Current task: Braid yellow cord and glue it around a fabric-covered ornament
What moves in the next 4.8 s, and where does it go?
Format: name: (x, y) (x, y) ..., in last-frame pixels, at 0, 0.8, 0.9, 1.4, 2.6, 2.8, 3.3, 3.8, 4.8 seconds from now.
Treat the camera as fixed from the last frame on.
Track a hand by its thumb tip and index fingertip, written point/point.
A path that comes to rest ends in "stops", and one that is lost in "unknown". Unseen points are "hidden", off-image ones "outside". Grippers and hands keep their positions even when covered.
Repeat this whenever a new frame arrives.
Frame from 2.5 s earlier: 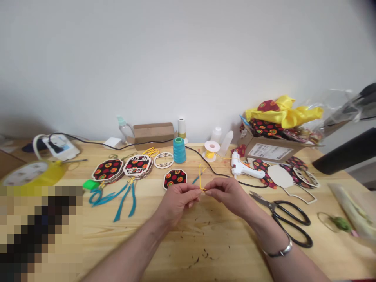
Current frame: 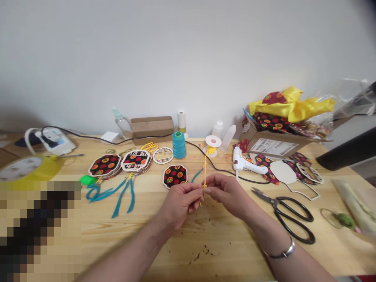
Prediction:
left hand: (206, 189)/(206, 193) (208, 192)/(208, 196) (207, 191)/(208, 197) (206, 190)/(207, 196) (205, 194)/(210, 199) (203, 194)/(207, 196) (207, 195)/(212, 186) (205, 190)/(206, 191) (207, 196)/(206, 199)
right hand: (204, 189)/(204, 189) (206, 185)/(210, 190) (206, 185)/(209, 190) (208, 186)/(211, 193) (204, 184)/(208, 188) (206, 184)/(209, 188) (206, 187)/(206, 192) (205, 187)/(207, 190) (206, 193)/(212, 187)

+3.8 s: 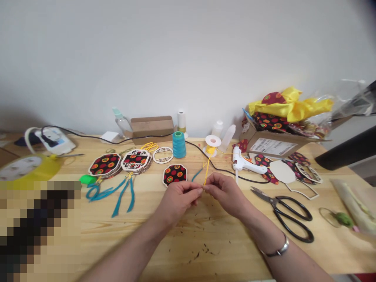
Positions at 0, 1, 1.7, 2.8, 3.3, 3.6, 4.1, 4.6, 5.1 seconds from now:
yellow cord: (206, 175) (203, 183) (204, 187) (199, 180) (200, 178) (202, 180) (206, 177) stops
left hand: (205, 189)/(206, 190) (207, 195)/(206, 198) (205, 190)/(204, 193) (200, 183)/(201, 185) (202, 185)/(200, 185) (202, 185)/(202, 185) (205, 189)/(208, 188) (205, 188)/(206, 189) (204, 189)/(206, 192)
right hand: (205, 186)/(207, 189) (206, 191)/(212, 186) (207, 189)/(205, 186) (204, 199)/(199, 199) (202, 201)/(198, 201) (206, 179)/(205, 185) (202, 185)/(205, 187) (203, 188)/(201, 187) (205, 186)/(209, 191)

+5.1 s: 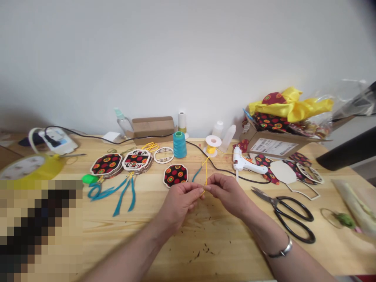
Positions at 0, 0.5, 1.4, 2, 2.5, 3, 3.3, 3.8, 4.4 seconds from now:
yellow cord: (206, 177) (207, 175) (208, 174) (203, 175) (204, 176) (205, 177) (206, 177) (199, 179) (198, 178)
left hand: (204, 189)/(206, 192) (206, 191)/(205, 194) (203, 193)/(209, 193) (208, 196)/(212, 184) (205, 192)/(210, 191) (205, 192)/(209, 194) (206, 192)/(208, 195) (201, 184)/(202, 188) (200, 182)/(201, 184)
right hand: (205, 185)/(209, 191) (209, 184)/(210, 189) (208, 183)/(208, 187) (207, 186)/(204, 191) (207, 185)/(207, 192) (206, 186)/(208, 190) (205, 187)/(207, 192) (208, 185)/(208, 191) (203, 198)/(200, 201)

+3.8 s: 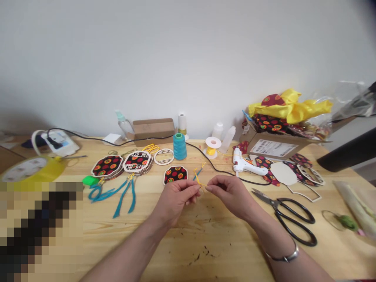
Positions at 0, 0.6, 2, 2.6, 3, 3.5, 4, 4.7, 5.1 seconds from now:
yellow cord: (199, 181) (198, 180) (211, 188) (204, 182) (209, 177) (207, 177) (209, 180) (210, 177) (211, 178)
left hand: (201, 186)/(202, 190) (200, 183)/(201, 186) (211, 198)/(208, 206) (205, 189)/(205, 195) (205, 189)/(204, 196) (206, 188)/(205, 194) (204, 188)/(203, 195) (203, 187)/(204, 192) (204, 194)/(207, 196)
right hand: (208, 186)/(208, 192) (203, 200)/(200, 202) (209, 177)/(216, 185) (201, 188)/(200, 193) (202, 187)/(207, 191) (202, 184)/(205, 190) (204, 188)/(205, 191) (210, 184)/(209, 190) (208, 186)/(208, 190)

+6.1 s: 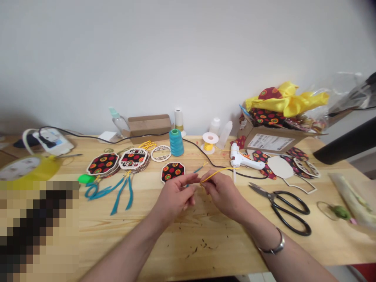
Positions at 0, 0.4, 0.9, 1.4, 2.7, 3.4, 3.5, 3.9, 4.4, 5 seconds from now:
yellow cord: (209, 176) (208, 177) (203, 176) (194, 176) (193, 175) (193, 174) (193, 174) (194, 175) (194, 174) (197, 175)
left hand: (199, 186)/(200, 176) (201, 189)/(205, 185) (201, 186)/(201, 189) (198, 181)/(198, 185) (196, 179)/(196, 184) (195, 178)/(196, 179) (195, 179)/(197, 180) (195, 179)/(194, 181) (194, 181)/(189, 187) (198, 181)/(200, 184)
right hand: (206, 182)/(203, 187) (205, 185)/(200, 191) (204, 183)/(201, 188) (201, 184)/(202, 189) (200, 183)/(200, 181) (198, 181)/(200, 188) (201, 180)/(201, 187) (200, 189)/(195, 188) (198, 193)/(196, 194) (194, 189)/(197, 178)

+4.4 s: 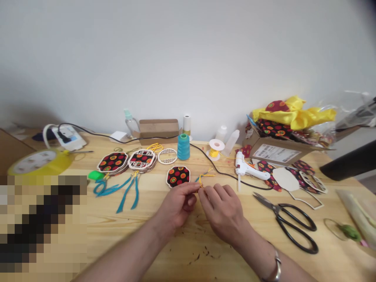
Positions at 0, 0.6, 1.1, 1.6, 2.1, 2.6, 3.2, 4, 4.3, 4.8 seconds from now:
yellow cord: (200, 179) (204, 179) (203, 183) (208, 181) (207, 182) (209, 182) (211, 179) (212, 180) stops
left hand: (201, 185)/(195, 191) (205, 185)/(206, 189) (205, 186)/(205, 194) (206, 188)/(204, 198) (206, 189)/(205, 197) (206, 189)/(202, 199) (206, 185)/(208, 190) (207, 191)/(207, 196) (207, 194)/(212, 197) (205, 187)/(205, 190)
right hand: (205, 198)/(202, 199) (200, 193)/(203, 183) (208, 181)/(204, 193) (207, 183)/(206, 187) (205, 191)/(204, 188) (205, 191)/(210, 194) (207, 185)/(211, 191) stops

